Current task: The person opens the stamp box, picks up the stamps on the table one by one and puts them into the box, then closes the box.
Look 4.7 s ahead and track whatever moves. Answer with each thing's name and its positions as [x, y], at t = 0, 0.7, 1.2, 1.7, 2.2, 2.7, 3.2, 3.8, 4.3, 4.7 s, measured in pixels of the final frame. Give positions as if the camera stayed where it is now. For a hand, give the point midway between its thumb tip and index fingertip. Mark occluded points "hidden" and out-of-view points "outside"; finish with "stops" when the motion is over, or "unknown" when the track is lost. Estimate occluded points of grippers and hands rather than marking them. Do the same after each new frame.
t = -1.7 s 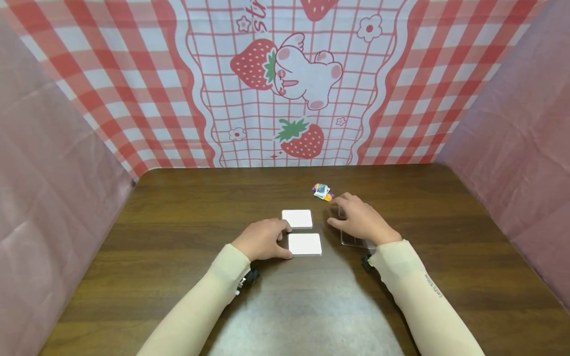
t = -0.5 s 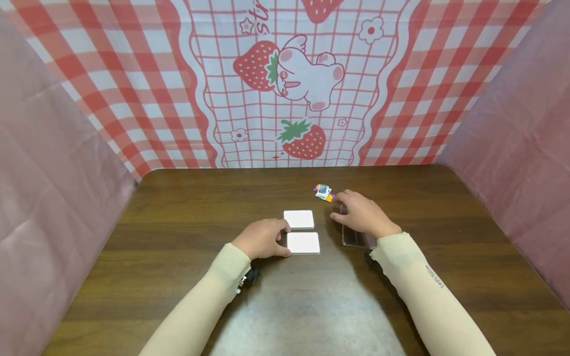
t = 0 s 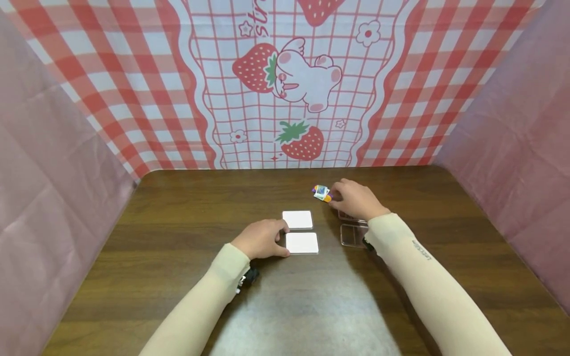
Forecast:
blue-green stamp with white border: [322, 192] [321, 192] [321, 192] [321, 193] [324, 193] [326, 196] [325, 204] [320, 215] [316, 222] [311, 229]
right hand: [336, 200] [326, 195] [328, 196] [330, 193] [334, 192] [337, 195] [336, 207] [331, 214] [326, 221] [322, 227]

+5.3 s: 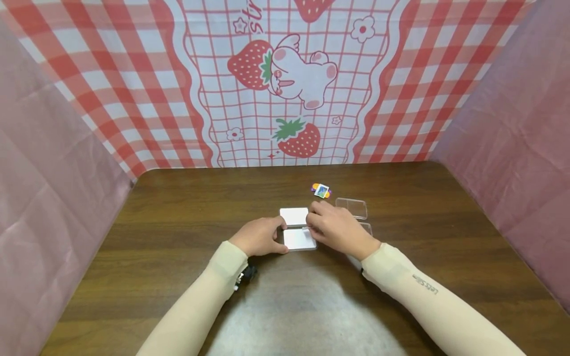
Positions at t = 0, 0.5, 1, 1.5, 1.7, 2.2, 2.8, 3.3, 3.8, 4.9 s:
right hand: [317, 225] [316, 228] [314, 230] [313, 243] [312, 242] [312, 241] [325, 218] [334, 211] [337, 209] [341, 197]

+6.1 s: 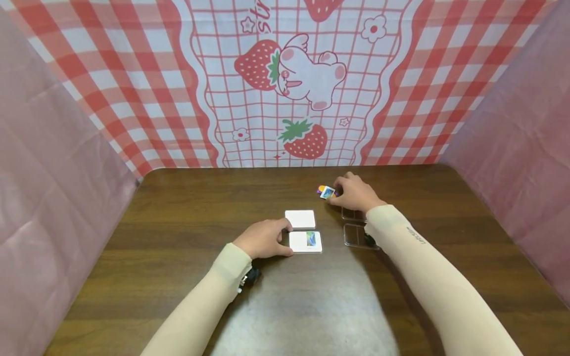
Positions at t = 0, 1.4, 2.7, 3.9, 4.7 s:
blue-green stamp with white border: [328, 193] [331, 194] [332, 211] [329, 218] [310, 227]
right hand: [336, 195] [338, 196] [336, 214] [334, 221] [316, 229]

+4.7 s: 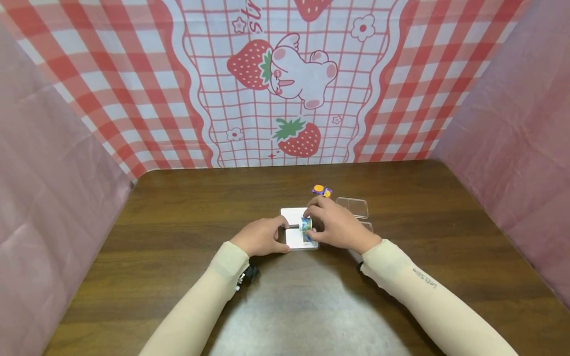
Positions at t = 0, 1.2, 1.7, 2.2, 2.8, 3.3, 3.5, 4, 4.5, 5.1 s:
white rectangular stamp box tray: [301, 238] [301, 239] [300, 240] [300, 239] [300, 239] [301, 238] [301, 239] [302, 238] [302, 238] [278, 238]
blue-green stamp with white border: [307, 237] [307, 237] [307, 237] [307, 237] [307, 237] [307, 237] [307, 237] [307, 237] [307, 236] [283, 236]
blue-green stamp with white border: [305, 223] [293, 236] [291, 238] [292, 239] [292, 238] [292, 238] [292, 238] [292, 238] [292, 238] [269, 238]
left hand: [294, 239] [295, 239] [294, 240] [294, 240] [295, 239] [295, 240] [294, 240] [295, 240] [294, 240] [271, 240]
right hand: [311, 225] [299, 236] [298, 238] [298, 239] [297, 239] [298, 236] [308, 225] [333, 205] [336, 205] [338, 203]

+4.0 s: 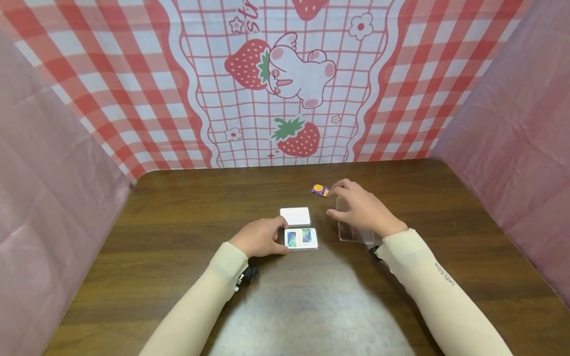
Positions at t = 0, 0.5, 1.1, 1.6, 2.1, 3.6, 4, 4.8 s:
white rectangular stamp box tray: [301, 238] [300, 239] [277, 239] [260, 231] [255, 225] hidden hidden [242, 219]
white rectangular stamp box tray: [295, 217] [295, 217] [295, 217] [295, 217] [295, 217] [302, 216] [302, 221] [301, 227]
blue-green stamp with white border: [306, 235] [306, 237] [282, 236] [266, 228] [261, 222] hidden hidden hidden
blue-green stamp with white border: [291, 238] [291, 238] [268, 239] [250, 232] [245, 225] hidden hidden hidden
left hand: [294, 240] [293, 240] [270, 240] [252, 233] [248, 226] [290, 217] [291, 223] [292, 229]
right hand: [332, 205] [336, 205] [337, 203] [341, 202] [342, 202] [344, 206] stops

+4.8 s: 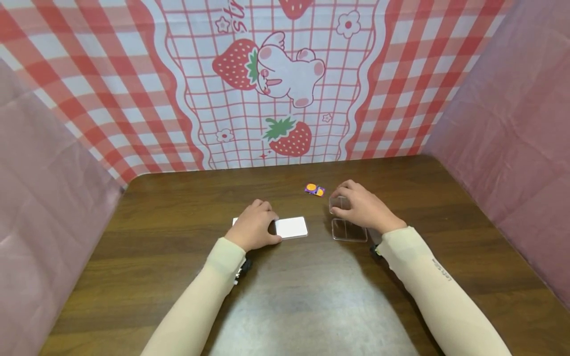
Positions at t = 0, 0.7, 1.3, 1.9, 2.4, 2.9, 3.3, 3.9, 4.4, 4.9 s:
right hand: [336, 206] [334, 199] [327, 194] [326, 193] [325, 193] [328, 194] [334, 200] stops

